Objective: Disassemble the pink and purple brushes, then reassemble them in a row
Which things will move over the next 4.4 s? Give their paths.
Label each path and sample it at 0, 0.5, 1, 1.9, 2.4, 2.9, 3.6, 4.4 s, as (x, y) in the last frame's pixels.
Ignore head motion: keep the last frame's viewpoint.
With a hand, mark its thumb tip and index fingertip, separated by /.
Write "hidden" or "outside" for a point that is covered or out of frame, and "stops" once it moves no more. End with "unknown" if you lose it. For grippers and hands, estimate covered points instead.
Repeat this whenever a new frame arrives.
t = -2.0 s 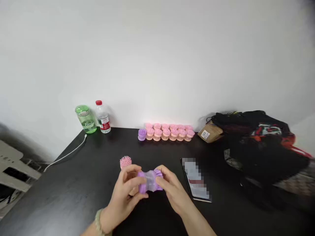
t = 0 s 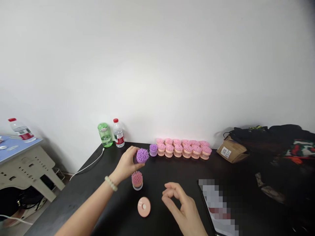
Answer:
purple dish brush: (142, 156) (149, 143) (152, 142) stops
pink brush with clear body: (137, 180) (137, 180) (137, 180) (145, 186) (144, 193) (146, 198) stops
peach round brush cap: (144, 206) (144, 206) (144, 206) (161, 184) (157, 194) (160, 201) (159, 202) (158, 204)
left hand: (142, 164)/(142, 154) (151, 141)/(150, 139) (140, 148)/(140, 148) (147, 188)/(147, 180) (148, 201)/(146, 191) (150, 216)/(146, 195) (150, 208)/(144, 200) (149, 213)/(147, 195)

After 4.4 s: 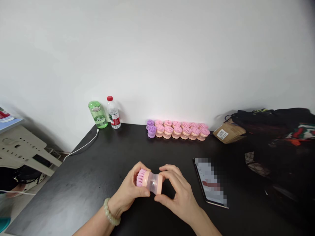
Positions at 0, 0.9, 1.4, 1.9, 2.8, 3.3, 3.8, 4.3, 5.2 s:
pink brush with clear body: (148, 180) (141, 169) (145, 161) (140, 126) (143, 123) stops
peach round brush cap: (159, 184) (148, 167) (153, 164) hidden hidden hidden hidden hidden hidden
pink bristle brush head: (204, 133) (204, 133) (204, 133) (204, 133) (204, 133) (203, 131) (206, 136) (161, 171) (154, 174)
clear plastic brush body: hidden hidden hidden hidden hidden hidden hidden (152, 175) (146, 175)
left hand: (152, 195)/(148, 176) (143, 176)/(141, 156) (146, 165)/(145, 152) (142, 125)/(140, 122) (143, 158)/(142, 148) (141, 163)/(138, 154) (141, 163)/(138, 154) (158, 189)/(152, 168) (150, 178)/(146, 178)
right hand: (154, 197)/(160, 181) (159, 180)/(158, 162) (160, 181)/(156, 163) (161, 183)/(155, 163) (169, 174)/(165, 156) (201, 133)/(203, 127) (204, 132)/(207, 129) (159, 176)/(160, 164) (149, 181)/(151, 174)

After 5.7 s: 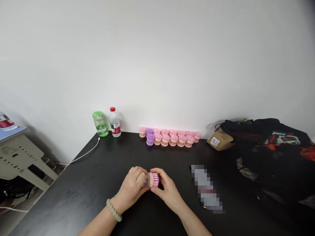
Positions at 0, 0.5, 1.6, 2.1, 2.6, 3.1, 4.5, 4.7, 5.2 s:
pink bristle brush head: (154, 180) (155, 180) (156, 191) (156, 178) hidden hidden (157, 182) (157, 182) (139, 173)
clear plastic brush body: (148, 180) (148, 181) (139, 197) (136, 178) (143, 181) (144, 183) (134, 174) (103, 145) (103, 145)
peach round brush cap: hidden hidden (131, 201) (141, 184) (150, 184) (149, 189) (106, 152) stops
left hand: (150, 184)/(148, 183) (150, 184)/(148, 184) (136, 194)/(144, 188) (136, 188)/(140, 172) (148, 194)/(146, 177) (149, 183)/(144, 182) (133, 180)/(140, 167) (145, 202)/(147, 171) (132, 189)/(138, 166)
right hand: (152, 188)/(151, 172) (152, 187)/(151, 172) (154, 190)/(150, 186) (154, 183)/(154, 169) (146, 191)/(147, 174) (149, 191)/(146, 182) (152, 196)/(151, 172) (156, 198)/(153, 170) (142, 183)/(138, 164)

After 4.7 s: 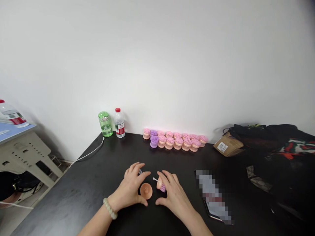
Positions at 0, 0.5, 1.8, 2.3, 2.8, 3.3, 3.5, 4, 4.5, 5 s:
pink bristle brush head: (161, 185) (142, 175) (119, 148) stops
pink bristle brush head: (195, 144) (195, 144) (196, 141) (196, 149) (156, 180) (158, 183) (160, 181) stops
left hand: (147, 205)/(151, 174) (134, 191)/(141, 167) (132, 175)/(140, 161) (149, 182)/(157, 167) (149, 182)/(151, 179) (153, 187)/(152, 181) (151, 185)/(152, 181) stops
right hand: (159, 202)/(156, 173) (145, 185)/(141, 166) (192, 142)/(194, 137) (189, 151)/(193, 143) (153, 188)/(153, 169) (154, 194)/(151, 175) (153, 193)/(154, 172) (155, 195)/(155, 171) (152, 194)/(153, 177) (152, 194)/(153, 176)

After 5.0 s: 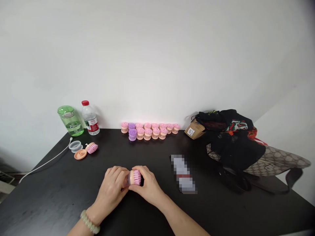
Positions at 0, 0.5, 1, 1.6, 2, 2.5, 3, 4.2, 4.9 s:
pink bristle brush head: (135, 178) (133, 178) (133, 178) (130, 189) (139, 170) (133, 172) stops
clear plastic brush body: (128, 179) (129, 180) (128, 180) (126, 193) (114, 181) (117, 175) (124, 182) (119, 190) (115, 173)
peach round brush cap: hidden hidden hidden (115, 199) (114, 190) (124, 179) (130, 183) (124, 192) (148, 162)
left hand: (129, 180)/(130, 176) (129, 181)/(131, 176) (128, 182)/(130, 176) (125, 205)/(131, 185) (119, 192)/(124, 173) (124, 181)/(121, 170) (129, 191)/(127, 175) (126, 172)/(123, 188) (118, 176)/(120, 166)
right hand: (131, 188)/(131, 171) (135, 187)/(133, 168) (135, 187)/(132, 172) (135, 190)/(130, 185) (140, 176)/(140, 162) (132, 182)/(135, 162) (124, 199)/(128, 172) (129, 193)/(120, 193) (146, 164)/(149, 160)

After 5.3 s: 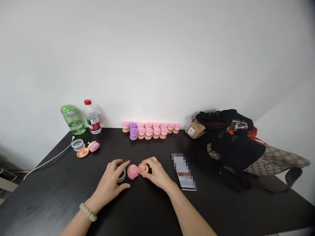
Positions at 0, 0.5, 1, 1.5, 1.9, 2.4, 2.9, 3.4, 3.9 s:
pink bristle brush head: (133, 172) (123, 173) hidden hidden hidden (61, 173) stops
clear plastic brush body: (121, 174) (109, 168) (95, 166) (43, 174) stops
peach round brush cap: (143, 168) (129, 178) (116, 174) (76, 171) (77, 168) stops
pink dish brush: (164, 132) (164, 132) (164, 132) (164, 132) (164, 132) (164, 132) (165, 137) (135, 167) (137, 170)
left hand: (126, 182)/(130, 162) (128, 185)/(133, 168) (112, 174)/(116, 174) (75, 173)/(78, 171) (80, 170)/(84, 159) (131, 174)/(138, 162) (127, 173)/(133, 164) (134, 175)/(133, 162) (135, 175)/(134, 170)
right hand: (145, 174)/(142, 167) (136, 183)/(130, 170) (140, 178)/(134, 168) (139, 179)/(133, 170) (140, 178)/(134, 168) (158, 142)/(156, 133) (161, 133)/(163, 129) (135, 172)/(137, 156) (133, 179)/(135, 165)

